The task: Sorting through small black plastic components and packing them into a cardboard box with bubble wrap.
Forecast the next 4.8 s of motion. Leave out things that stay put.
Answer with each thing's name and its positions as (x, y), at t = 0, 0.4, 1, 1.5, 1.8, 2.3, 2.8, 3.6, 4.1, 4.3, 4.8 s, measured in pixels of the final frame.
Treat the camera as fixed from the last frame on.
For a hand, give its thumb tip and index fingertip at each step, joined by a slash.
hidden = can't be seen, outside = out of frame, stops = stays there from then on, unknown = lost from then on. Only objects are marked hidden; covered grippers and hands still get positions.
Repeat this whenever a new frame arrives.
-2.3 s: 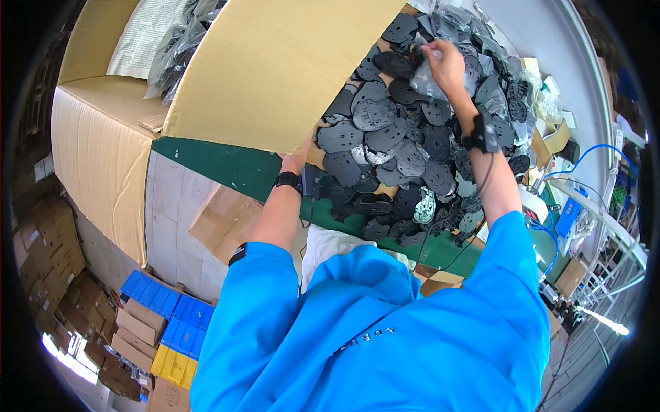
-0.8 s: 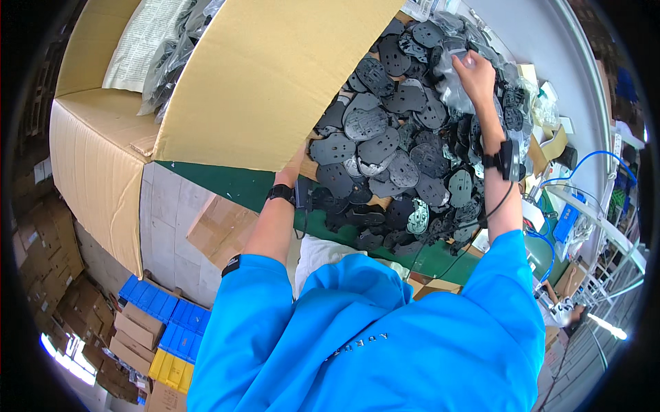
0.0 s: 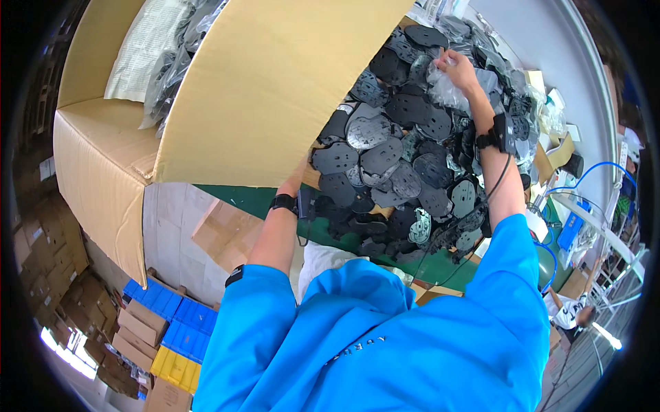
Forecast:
bunch of clear plastic bags: (448, 88) (466, 76) (477, 70) (485, 93) (484, 95) (480, 145) (481, 152) (481, 106) (488, 159) (476, 191) (445, 172)
left hand: (310, 142)/(302, 138) (311, 142)/(299, 137) (310, 146)/(299, 139) (308, 142)/(299, 139) (304, 139)/(290, 137) (309, 137)/(292, 130) (307, 136)/(292, 131) (309, 139)/(300, 138) (308, 136)/(292, 133) (301, 135)/(283, 129) (303, 133)/(285, 126)
right hand: (438, 62)/(444, 63) (461, 42)/(467, 35) (492, 50)/(496, 59) (466, 70)/(475, 55) (469, 65)/(476, 63) (474, 112)/(475, 112) (443, 143)/(441, 129) (464, 75)/(473, 72) (497, 130)/(495, 135) (465, 157)/(476, 136) (447, 131)/(450, 132)

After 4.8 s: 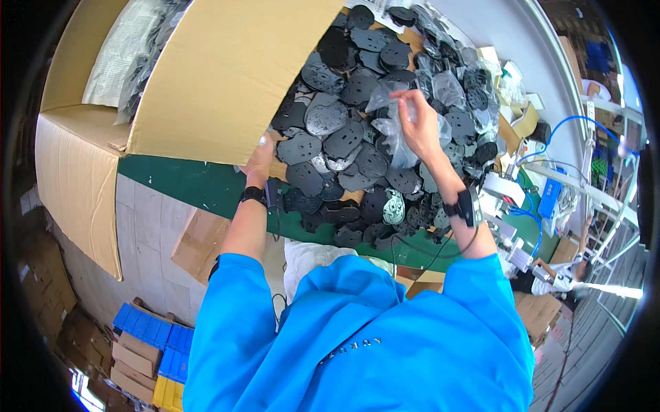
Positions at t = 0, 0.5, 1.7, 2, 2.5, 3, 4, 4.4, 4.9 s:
bunch of clear plastic bags: (404, 139) (433, 103) (447, 111) (432, 130) (408, 152) (402, 147) (419, 130) (410, 168) (412, 182)
clear bag of black plates: hidden hidden (432, 77) (415, 88) (363, 99) (363, 99) (363, 99) (363, 99) (379, 134)
right hand: (399, 101)/(402, 101) (414, 75)/(419, 68) (451, 78)/(456, 80) (446, 96)/(441, 98) (366, 141)/(360, 115) (373, 120)/(375, 109) (445, 108)/(442, 119) (388, 138)/(401, 118) (392, 158)/(407, 154)

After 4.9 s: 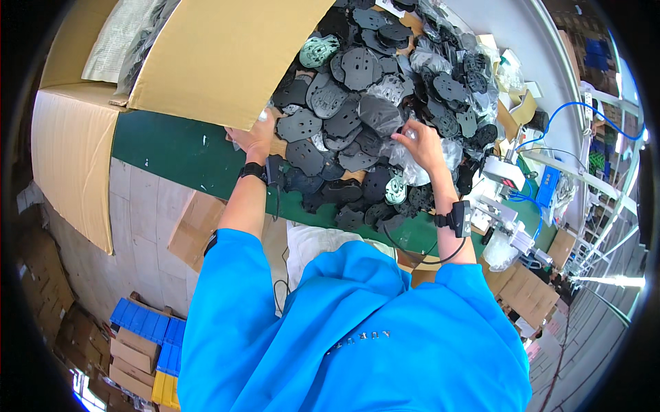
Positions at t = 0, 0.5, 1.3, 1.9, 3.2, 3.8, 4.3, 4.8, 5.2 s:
bunch of clear plastic bags: (415, 160) (405, 133) (382, 126) (429, 87) (440, 88) (450, 92) (408, 97) (434, 113) (481, 133)
clear bag of black plates: (429, 62) (429, 62) (429, 62) (421, 59) (385, 68) (385, 68) (378, 65) (400, 79) hidden
right hand: (395, 135)/(410, 133) (384, 100)/(393, 93) (371, 97)/(376, 96) (410, 63)/(415, 58) (436, 61)/(440, 58) (437, 68)/(442, 65) (378, 72)/(380, 62) (446, 88)/(436, 86) (488, 105)/(498, 104)

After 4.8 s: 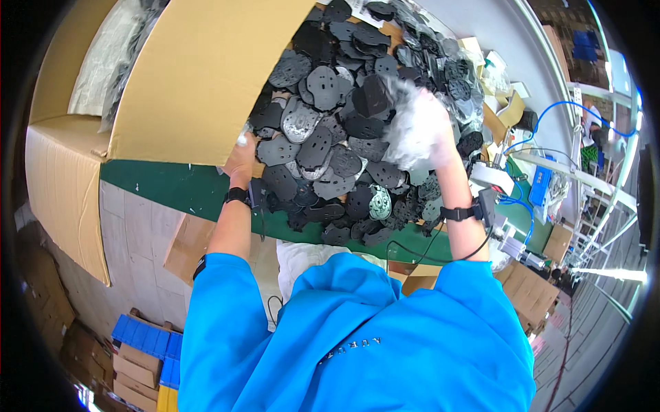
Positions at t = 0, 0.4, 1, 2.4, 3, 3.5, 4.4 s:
bunch of clear plastic bags: (412, 129) (466, 142) (466, 138) (461, 132) (453, 117) (446, 125) (439, 152)
right hand: (423, 102)/(414, 100) (471, 113)/(482, 110) (470, 115)/(472, 116) (445, 103)/(448, 103) (471, 105)/(471, 98) (433, 101)/(434, 96) (447, 136)/(446, 126)

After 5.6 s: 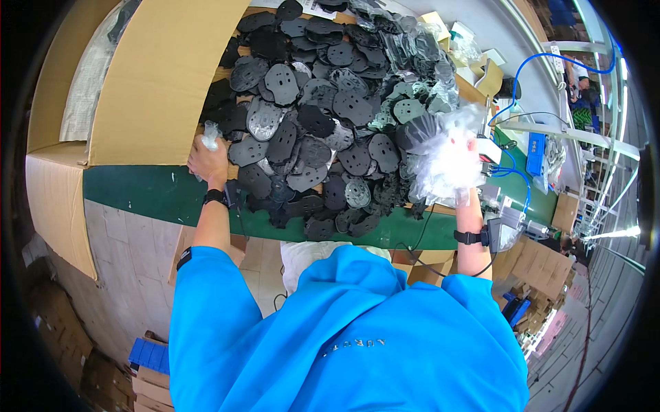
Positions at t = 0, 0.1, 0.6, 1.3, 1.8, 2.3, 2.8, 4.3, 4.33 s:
bunch of clear plastic bags: (445, 160) (438, 158) (431, 157) (434, 120) (423, 76) (419, 75) (410, 107) (381, 107) (381, 108)
clear bag of black plates: hidden hidden hidden hidden (397, 45) (399, 48) (376, 73) (337, 78) (338, 78)
right hand: (464, 181)/(457, 167) (455, 160)/(446, 152) (449, 137)/(442, 127) (437, 95)/(435, 92) (409, 52)/(417, 49) (405, 56)/(420, 55) (400, 73)/(403, 83) (366, 104)/(355, 92) (366, 100)/(354, 90)

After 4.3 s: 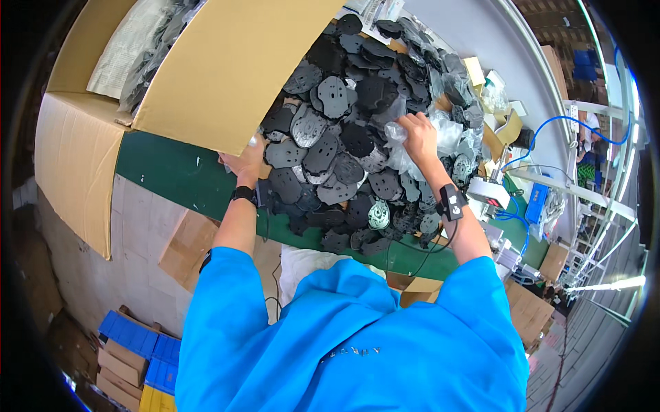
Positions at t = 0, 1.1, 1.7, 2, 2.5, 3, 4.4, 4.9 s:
bunch of clear plastic bags: (421, 142) (445, 123) (447, 118) (457, 142) (440, 130) (438, 129) (460, 151) (472, 162)
right hand: (408, 132)/(400, 121) (430, 107)/(438, 93) (447, 99)/(449, 93) (453, 121)/(455, 114) (425, 110)/(434, 106) (439, 109)/(436, 108) (461, 133)/(457, 123) (477, 128)/(478, 130)

